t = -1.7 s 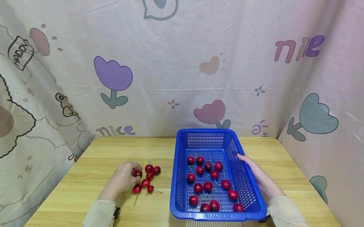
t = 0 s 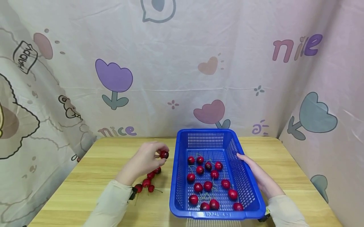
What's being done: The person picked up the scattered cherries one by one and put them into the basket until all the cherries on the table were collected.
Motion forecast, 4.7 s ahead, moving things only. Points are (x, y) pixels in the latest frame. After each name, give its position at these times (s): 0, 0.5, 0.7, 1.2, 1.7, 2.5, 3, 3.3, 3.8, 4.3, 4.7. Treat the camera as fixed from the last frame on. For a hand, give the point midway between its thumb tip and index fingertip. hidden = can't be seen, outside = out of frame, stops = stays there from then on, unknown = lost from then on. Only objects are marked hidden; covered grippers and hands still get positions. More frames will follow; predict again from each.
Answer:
red cherry: (164, 154) (188, 157) (193, 160) (201, 164) (205, 176) stops
red cherry: (149, 168) (149, 168) (149, 168) (149, 168) (149, 168) (149, 168) (149, 168) (149, 168) (148, 165) (148, 165) (153, 156)
left hand: (163, 158) (188, 163) (193, 165) (202, 170) (199, 168) (168, 154) (151, 163) (147, 167) (146, 169) (146, 168) (151, 160)

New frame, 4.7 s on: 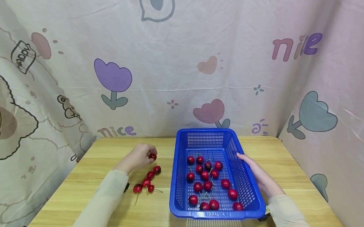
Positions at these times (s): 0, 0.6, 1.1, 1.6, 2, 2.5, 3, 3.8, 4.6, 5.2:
red cherry: (152, 156) (171, 142) (191, 139) (205, 143) (210, 148) (207, 156) stops
left hand: (150, 160) (170, 146) (189, 142) (203, 147) (208, 151) (207, 151) (195, 143) (173, 144) (164, 152) (158, 162)

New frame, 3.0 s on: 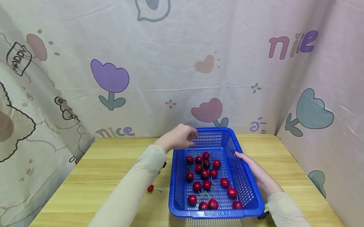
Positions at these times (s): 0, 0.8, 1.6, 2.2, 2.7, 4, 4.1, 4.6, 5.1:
red cherry: (156, 170) (156, 170) (156, 170) (156, 170) (156, 169) (155, 163) (155, 162) (156, 152) (166, 151)
left hand: (193, 143) (172, 144) (162, 152) (157, 162) (155, 170) (155, 168) (154, 167) (155, 157) (166, 157)

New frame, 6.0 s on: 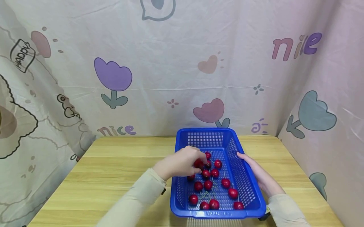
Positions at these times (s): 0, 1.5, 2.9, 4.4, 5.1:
red cherry: (198, 163) (228, 206) stops
dark red cherry: (138, 188) (138, 188) (138, 188) (133, 187) (136, 175)
left hand: (200, 170) (191, 165) (142, 184) (133, 195) (136, 182)

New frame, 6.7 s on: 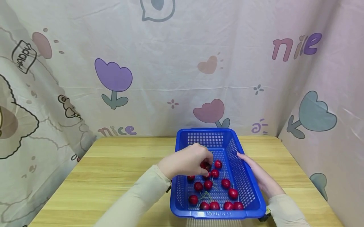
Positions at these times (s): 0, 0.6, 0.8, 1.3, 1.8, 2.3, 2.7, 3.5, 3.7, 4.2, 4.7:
dark red cherry: (205, 166) (217, 174) (219, 178) (216, 196) stops
left hand: (208, 173) (219, 182) (221, 184) (203, 172) (165, 166) (147, 178) (143, 185) stops

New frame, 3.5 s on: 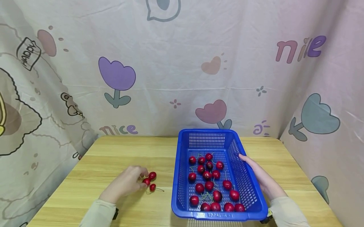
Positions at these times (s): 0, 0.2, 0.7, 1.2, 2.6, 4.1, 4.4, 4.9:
red cherry: (146, 182) (146, 182) (147, 181) (145, 180) (144, 177) (187, 153) (203, 156) (222, 167)
left hand: (143, 186) (144, 186) (144, 186) (143, 186) (142, 182) (187, 157) (204, 161) (223, 173)

